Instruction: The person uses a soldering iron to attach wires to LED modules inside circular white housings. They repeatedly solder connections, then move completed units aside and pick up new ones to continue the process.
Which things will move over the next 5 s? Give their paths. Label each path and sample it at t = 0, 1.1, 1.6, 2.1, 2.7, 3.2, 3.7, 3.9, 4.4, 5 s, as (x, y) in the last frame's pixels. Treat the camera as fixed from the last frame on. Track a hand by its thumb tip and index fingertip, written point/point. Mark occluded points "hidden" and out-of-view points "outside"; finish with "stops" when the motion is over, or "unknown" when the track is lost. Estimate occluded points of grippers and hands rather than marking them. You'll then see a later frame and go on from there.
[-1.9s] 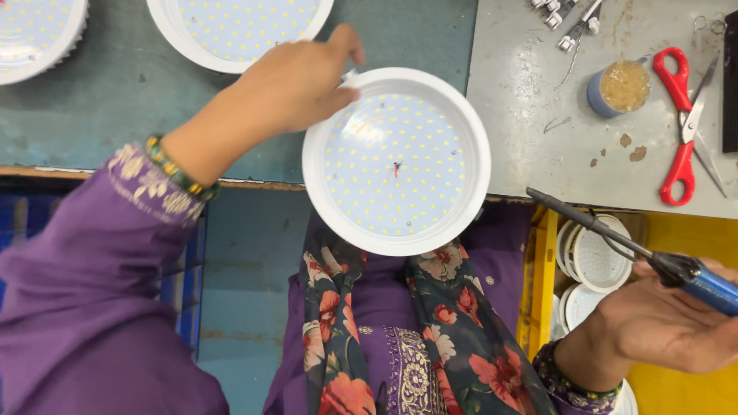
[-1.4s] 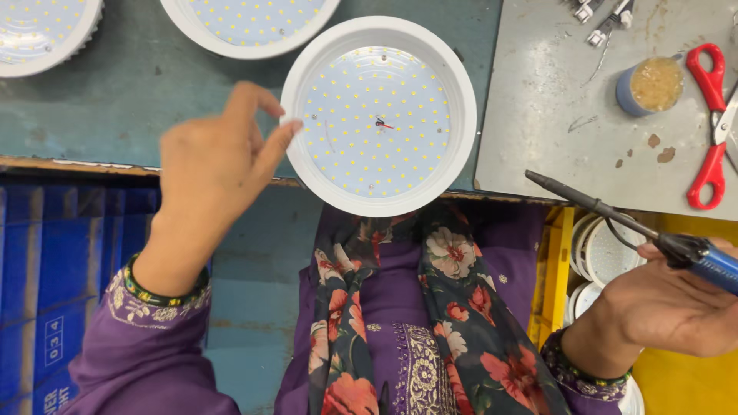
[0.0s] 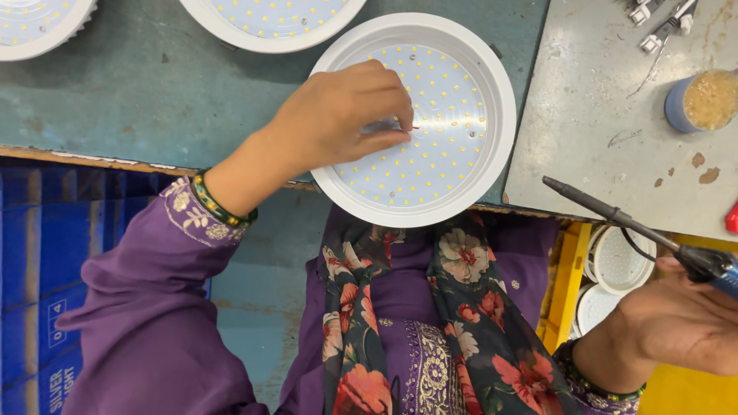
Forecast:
blue-handled soldering iron: (686, 256) (624, 238) (609, 232) (550, 208) (524, 204) (516, 203) (531, 210) (530, 209) (519, 205) (508, 204)
round white LED housing: (412, 120) (415, 135) (407, 138) stops
left hand: (401, 140)/(398, 124) (394, 148)/(396, 143) (387, 143)/(395, 137) (388, 145)/(386, 140) stops
right hand: outside/(704, 282) (721, 308)/(647, 255) (706, 290)/(645, 250) (639, 261)/(644, 224) (595, 256)/(613, 225) (585, 254)/(609, 222) (608, 262)/(618, 222) (606, 265)/(618, 225) (586, 258)/(608, 225) (575, 256)/(596, 218)

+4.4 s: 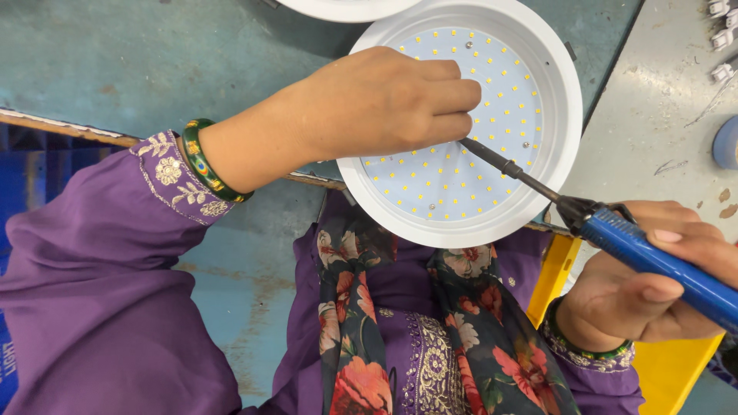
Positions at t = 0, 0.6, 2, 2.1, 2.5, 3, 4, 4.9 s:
blue-handled soldering iron: (579, 213) (571, 212) (608, 196) (603, 195) (593, 192) (614, 209) (707, 164) (721, 249)
round white LED housing: (457, 122) (457, 122) (457, 122) (457, 122) (457, 122) (457, 122) outside outside
round white LED housing: (346, 7) (346, 7) (346, 7) (346, 7) (346, 7) (346, 7) (346, 7) outside
left hand: (436, 128)/(443, 122) (434, 126)/(441, 120) (442, 126)/(443, 116) (440, 125)/(440, 115) (440, 127)/(439, 116) (437, 131)/(439, 119) (93, 59)/(112, 42) outside
right hand: (662, 284)/(675, 247) (657, 284)/(667, 240) (714, 244)/(700, 209) (709, 244)/(694, 205) (693, 240)/(683, 205) (719, 260)/(703, 228) outside/(714, 228) outside/(707, 274)

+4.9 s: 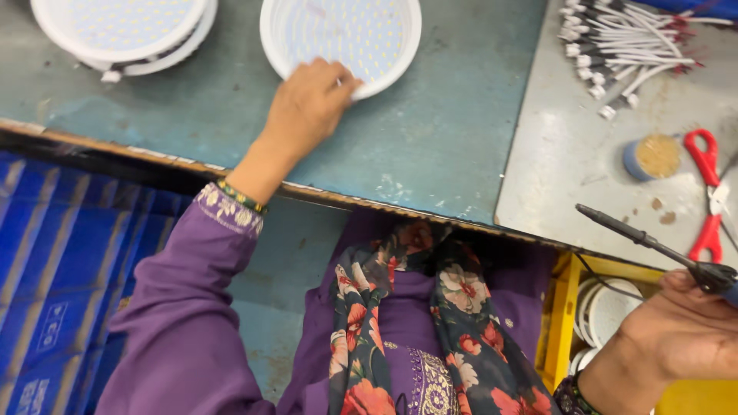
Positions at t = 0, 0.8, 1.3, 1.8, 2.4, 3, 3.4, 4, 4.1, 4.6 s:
blue-handled soldering iron: (703, 274) (586, 152) (562, 160) (560, 162) (583, 155) (581, 154) (576, 162) (572, 174) (562, 172) (577, 150)
round white LED housing: (340, 28) (451, 158) (447, 164) (448, 167) (450, 163) (448, 162) (441, 160) (436, 156) (435, 157) (445, 177)
left hand: (356, 105)/(366, 85) (399, 158)/(410, 147) (420, 170)/(435, 162) (437, 164)/(435, 157) (429, 165)/(430, 155) (431, 170)/(434, 161) (424, 159)/(421, 148) (422, 161)/(421, 151) (421, 161)/(419, 151) (439, 176)/(437, 167)
right hand: outside/(702, 300) (633, 199)/(613, 167) (618, 195)/(595, 157) (616, 197)/(588, 162) (625, 211)/(575, 181) (619, 207)/(578, 177) (621, 209)/(582, 179) (624, 215)/(594, 179) (613, 209)/(583, 173) (629, 175)/(586, 143)

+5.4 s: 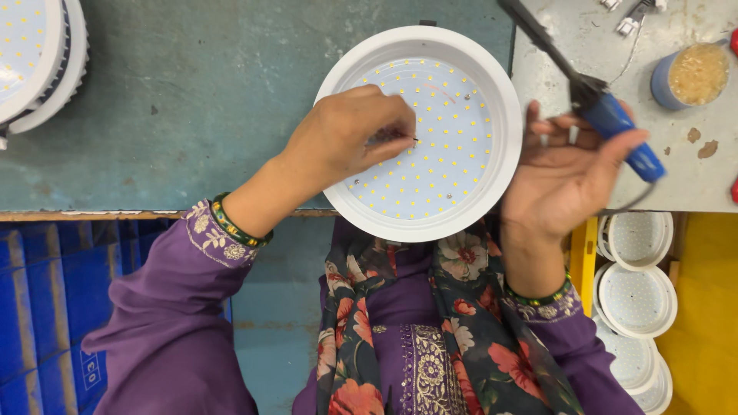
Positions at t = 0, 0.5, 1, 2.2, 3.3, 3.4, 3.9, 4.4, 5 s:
blue-handled soldering iron: (589, 95) (645, 213) (552, 219) (521, 213) (531, 216) (530, 216) (520, 214) (519, 216) (651, 215)
left hand: (406, 148)/(403, 134) (404, 153)/(406, 143) (397, 151)/(395, 149) (397, 157)/(395, 155) (401, 161)/(398, 158) (401, 161)/(398, 159) (399, 161)/(395, 159) (403, 162)/(394, 160) (396, 164)/(400, 146)
right hand: (657, 138)/(616, 101) (726, 272)/(661, 211) (632, 276)/(652, 235) (576, 270)/(599, 229) (592, 278)/(614, 232) (593, 275)/(616, 232) (577, 272)/(602, 230) (575, 273)/(603, 233) (733, 272)/(670, 220)

